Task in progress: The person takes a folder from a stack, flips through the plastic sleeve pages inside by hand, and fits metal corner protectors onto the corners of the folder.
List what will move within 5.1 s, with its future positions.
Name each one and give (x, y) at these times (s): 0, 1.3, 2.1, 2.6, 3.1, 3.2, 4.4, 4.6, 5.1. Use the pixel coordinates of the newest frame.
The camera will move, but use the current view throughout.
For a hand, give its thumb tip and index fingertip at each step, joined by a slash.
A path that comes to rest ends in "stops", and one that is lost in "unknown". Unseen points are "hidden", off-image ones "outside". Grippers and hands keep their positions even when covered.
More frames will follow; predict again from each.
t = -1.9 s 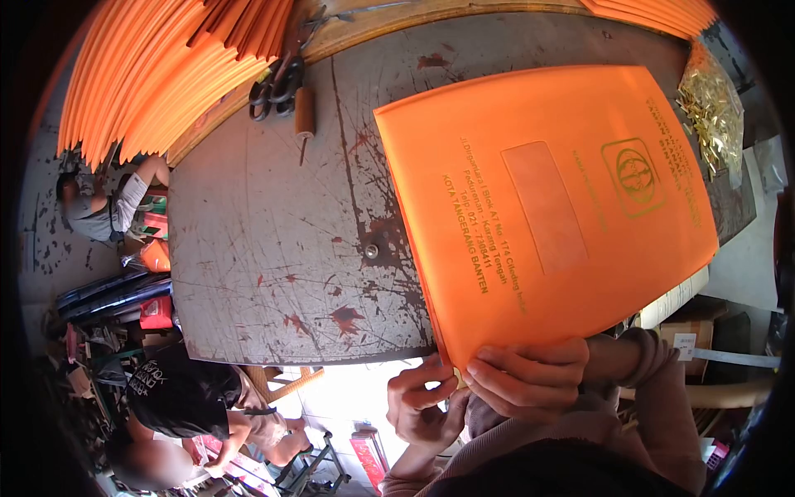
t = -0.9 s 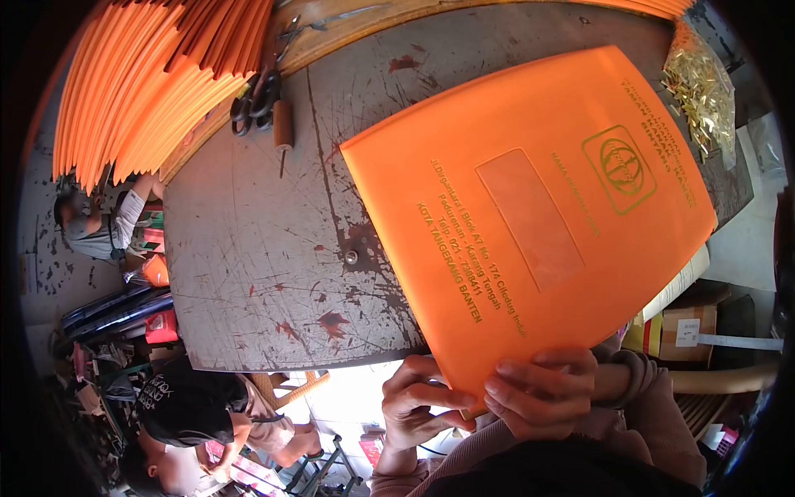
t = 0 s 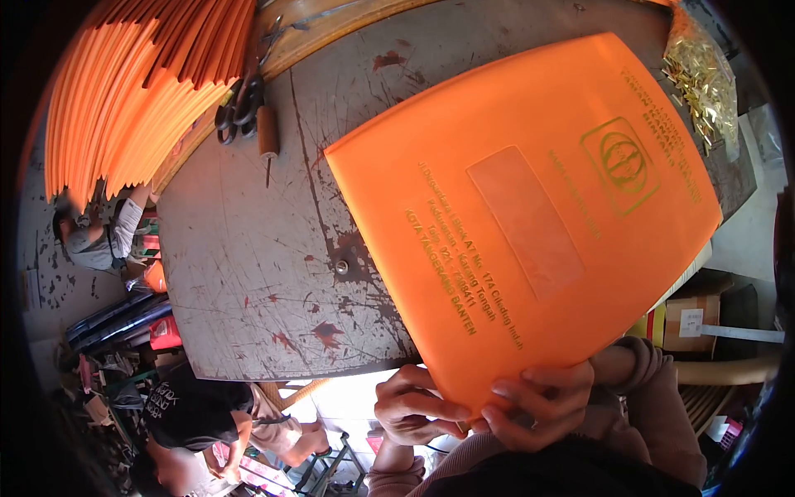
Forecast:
orange folder with plastic sleeves: (528, 224) (546, 213) (540, 209) (554, 181) (595, 173) (593, 171) (569, 96) (535, 42) (514, 34)
gold metal corner protector: (466, 426) (457, 417) (462, 414) hidden hidden hidden hidden outside outside
left hand: (469, 438)/(463, 411) (440, 435)/(445, 394) (462, 424)/(451, 401) (461, 387)/(378, 338) (415, 402)/(383, 340) (409, 398)/(379, 337) (299, 61)/(303, 49) (317, 37)/(324, 39) (348, 76)/(338, 65)
right hand: (479, 424)/(493, 410) (483, 420)/(486, 400) (482, 400)/(479, 393) (625, 345)/(637, 334) (716, 247)/(725, 225) (713, 248)/(723, 227) (663, 52)/(661, 20) (644, 21)/outside (638, 35)/(635, 9)

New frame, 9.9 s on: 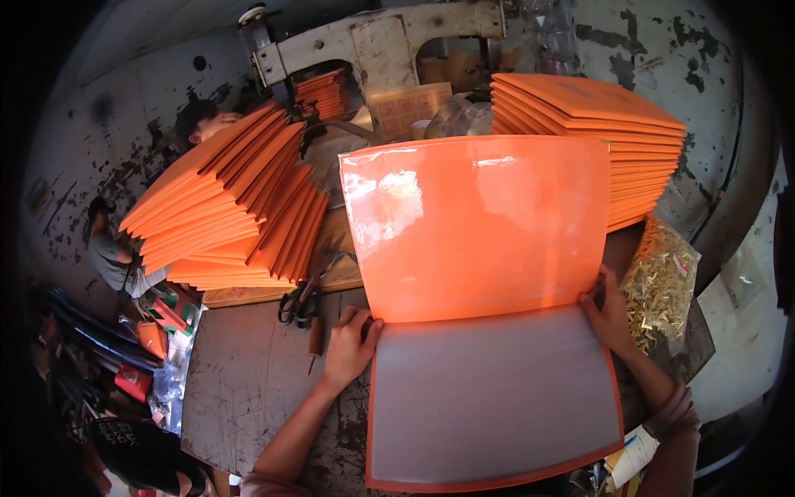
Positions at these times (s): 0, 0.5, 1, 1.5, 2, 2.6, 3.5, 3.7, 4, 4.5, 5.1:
orange folder with plastic sleeves: (484, 316) (484, 315) (486, 315) (485, 315) (487, 317) (494, 373) (495, 398) (496, 398) (496, 398) (507, 394) (555, 327)
gold metal corner protector: (344, 157) (341, 157) (314, 175) (340, 157) (302, 199) (279, 361) (368, 483) (368, 483) (368, 483) (370, 487) outside
left hand: (378, 324)/(375, 313) (377, 323)/(376, 312) (377, 324)/(376, 311) (377, 323)/(375, 312) (376, 325)/(376, 310) (382, 334)/(388, 318) (369, 327)/(385, 314) (374, 322)/(382, 312) (380, 327)/(385, 320) (381, 328)/(387, 321) (397, 339)/(397, 330)
right hand: (584, 295)/(593, 263) (585, 294)/(593, 263) (600, 279)/(592, 275) (594, 283)/(591, 265) (606, 281)/(595, 275) (597, 299)/(593, 293) (628, 325)/(625, 306) (633, 374)/(632, 354) (649, 395)/(647, 380) (657, 412)/(637, 394) (671, 346)/(674, 314)

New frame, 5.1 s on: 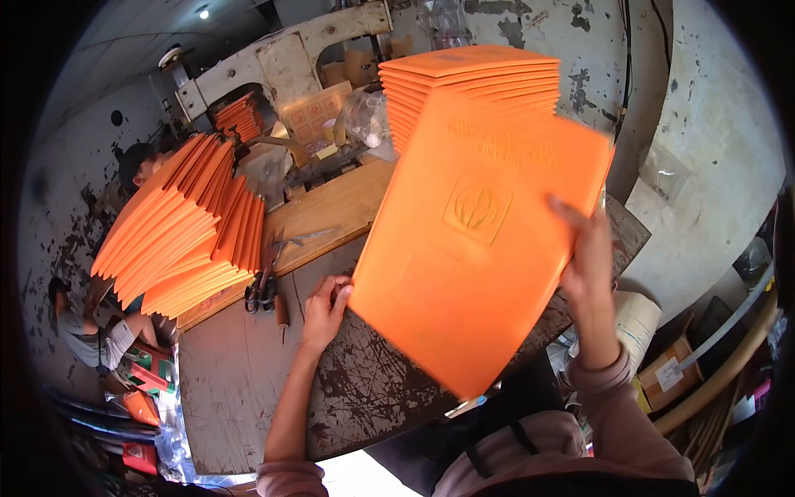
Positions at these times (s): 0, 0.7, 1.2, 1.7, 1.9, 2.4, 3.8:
orange folder with plastic sleeves: (470, 236) (434, 298) (453, 310) (447, 318) (451, 315) (418, 254) (421, 249)
left hand: (345, 287)/(344, 282) (294, 274)/(309, 265) (320, 276)/(338, 272) (319, 275)/(343, 273) (313, 274)/(339, 270) (329, 287)/(327, 273) (332, 277)/(325, 269)
right hand: (553, 198)/(550, 179) (435, 365)/(393, 341) (446, 391)/(410, 368) (521, 363)/(477, 314) (521, 336)/(497, 284) (514, 147)/(519, 126) (503, 203)/(498, 194)

